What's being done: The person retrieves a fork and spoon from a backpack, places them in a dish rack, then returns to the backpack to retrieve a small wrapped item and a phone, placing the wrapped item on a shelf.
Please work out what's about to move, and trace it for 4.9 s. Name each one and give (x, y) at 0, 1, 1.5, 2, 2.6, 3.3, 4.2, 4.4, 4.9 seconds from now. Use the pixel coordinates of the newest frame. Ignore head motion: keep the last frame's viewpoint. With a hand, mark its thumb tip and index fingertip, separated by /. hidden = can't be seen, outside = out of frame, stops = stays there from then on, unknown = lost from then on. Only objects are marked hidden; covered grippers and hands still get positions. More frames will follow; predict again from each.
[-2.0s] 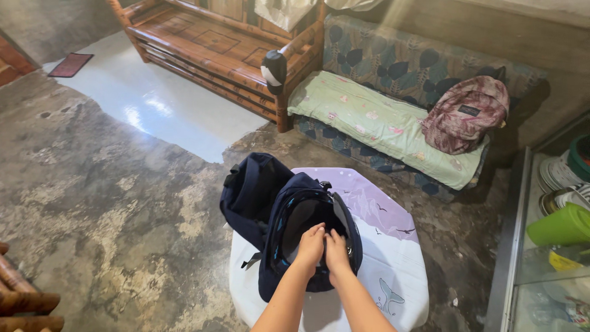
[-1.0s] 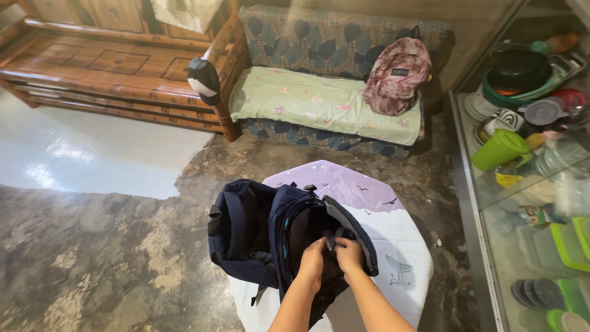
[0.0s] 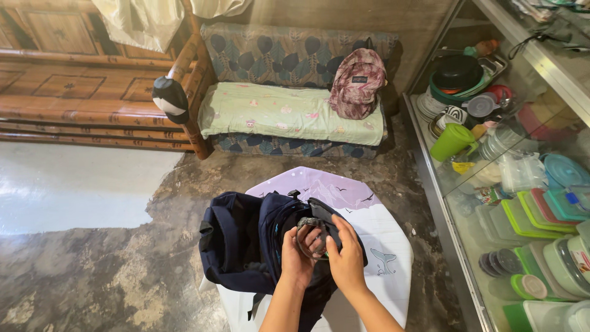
black wristwatch: (312, 237) (463, 260) outside outside outside hidden hidden hidden hidden
left hand: (294, 229)/(311, 223) (440, 241)/(450, 251) outside outside outside unknown
right hand: (331, 238)/(336, 218) (472, 270)/(487, 249) outside outside outside unknown

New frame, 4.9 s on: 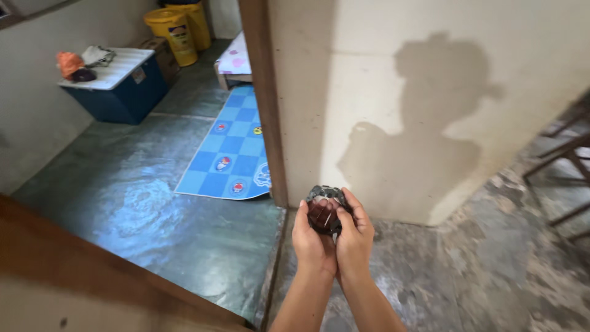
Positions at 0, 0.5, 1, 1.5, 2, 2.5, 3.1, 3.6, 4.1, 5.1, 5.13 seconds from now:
black wristwatch: (325, 208) (279, 161) (252, 124) (210, 121) (123, 116) (41, 118) outside outside outside outside outside
left hand: (301, 204)/(316, 203) (257, 160)/(270, 154) (234, 131)/(241, 123) (195, 130)/(200, 122) (105, 126)/(111, 118) (18, 128)/(27, 120) outside outside outside outside outside
right hand: (341, 208)/(343, 189) (292, 155)/(289, 142) (261, 116)/(253, 106) (218, 113)/(209, 104) (132, 110)/(119, 100) (53, 112)/(36, 102) outside outside outside outside outside

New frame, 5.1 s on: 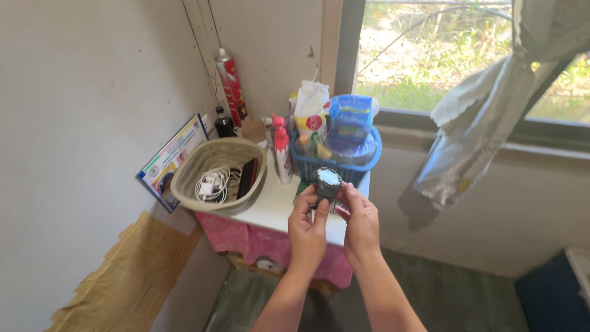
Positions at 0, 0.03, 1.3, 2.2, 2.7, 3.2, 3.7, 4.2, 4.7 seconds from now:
black wristwatch: (327, 183) (332, 176) (288, 75) (309, 64) (314, 70) stops
left hand: (326, 200)/(326, 197) (330, 196)/(329, 193) (289, 100)/(292, 100) (312, 76)/(313, 79) (315, 83)/(317, 84) (313, 81)/(318, 79) (311, 80)/(315, 71) (313, 79)/(320, 77) (313, 79)/(320, 77)
right hand: (351, 187)/(339, 185) (353, 181)/(341, 181) (302, 100)/(302, 93) (308, 122)/(313, 115) (310, 122)/(314, 115) (309, 119)/(314, 111) (312, 106)/(315, 93) (313, 109)/(316, 97) (317, 113)/(319, 100)

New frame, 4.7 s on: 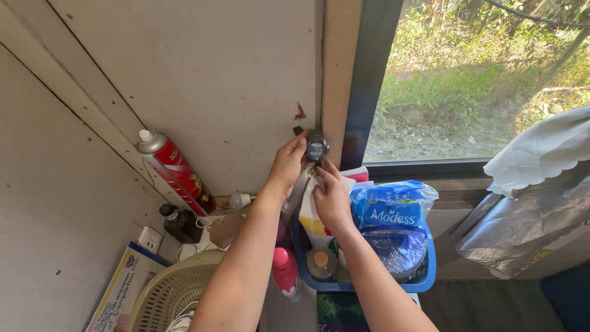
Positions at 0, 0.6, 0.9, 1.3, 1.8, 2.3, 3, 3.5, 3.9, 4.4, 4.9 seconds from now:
left hand: (304, 139)/(310, 131) (293, 148)/(299, 140) (295, 158)/(297, 146) (307, 185)/(304, 167) (346, 247)/(328, 219) outside unknown
right hand: (320, 188)/(318, 167) (321, 191)/(326, 163) (324, 190)/(325, 166) (327, 203)/(324, 176) (365, 256)/(354, 222) outside unknown

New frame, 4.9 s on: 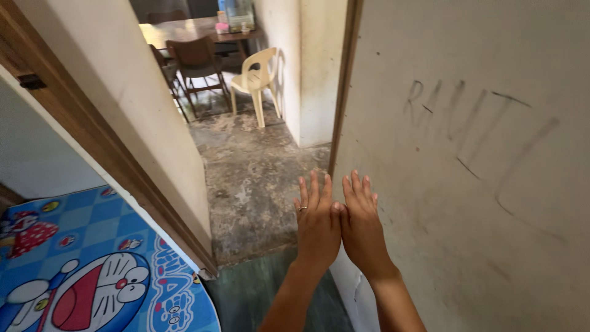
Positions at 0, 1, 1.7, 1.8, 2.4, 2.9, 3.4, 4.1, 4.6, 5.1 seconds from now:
left hand: (338, 201)/(325, 177) (262, 112)/(257, 95) (279, 81)/(276, 70) (285, 76)/(283, 65) (315, 67)/(316, 57) (339, 61)/(344, 51) (388, 61)/(396, 52) (473, 70)/(484, 63) (537, 74)/(553, 68) outside
right hand: (341, 203)/(346, 178) (266, 114)/(267, 95) (285, 83)/(290, 69) (291, 78)/(296, 65) (319, 70)/(326, 58) (342, 64)/(353, 52) (391, 64)/(404, 53) (473, 72)/(492, 64) (538, 75)/(562, 70) outside

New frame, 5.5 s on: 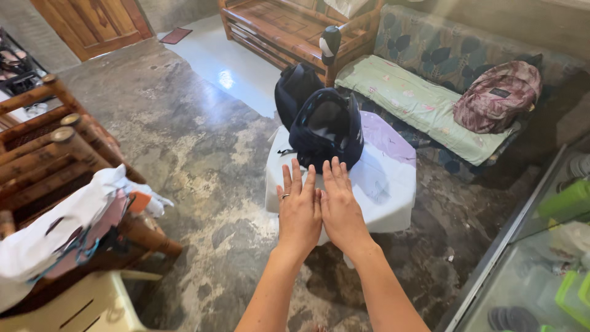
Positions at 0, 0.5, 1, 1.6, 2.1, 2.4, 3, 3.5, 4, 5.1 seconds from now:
navy blue backpack: (319, 118) (319, 118) (319, 118) (316, 139) (319, 150) (319, 150) (318, 148) (315, 139) (314, 145) (310, 98)
black smartphone in clear case: hidden hidden hidden hidden hidden hidden (345, 175) (345, 158) (337, 169) (344, 131)
left hand: (319, 192)/(312, 167) (331, 144)/(329, 125) (325, 125)/(328, 118) (340, 152)/(351, 146) (329, 170)/(330, 172) (326, 167)/(328, 170) (329, 164)/(330, 167) (347, 141)/(346, 157) (341, 149)/(342, 159) (328, 123)/(339, 130)
right hand: (323, 193)/(328, 164) (336, 144)/(339, 123) (331, 142)/(337, 131) (357, 161)/(363, 160) (363, 168)/(367, 170) (350, 166)/(356, 172) (345, 165)/(352, 174) (348, 140)/(343, 156) (354, 167)/(356, 173) (359, 134)/(359, 131)

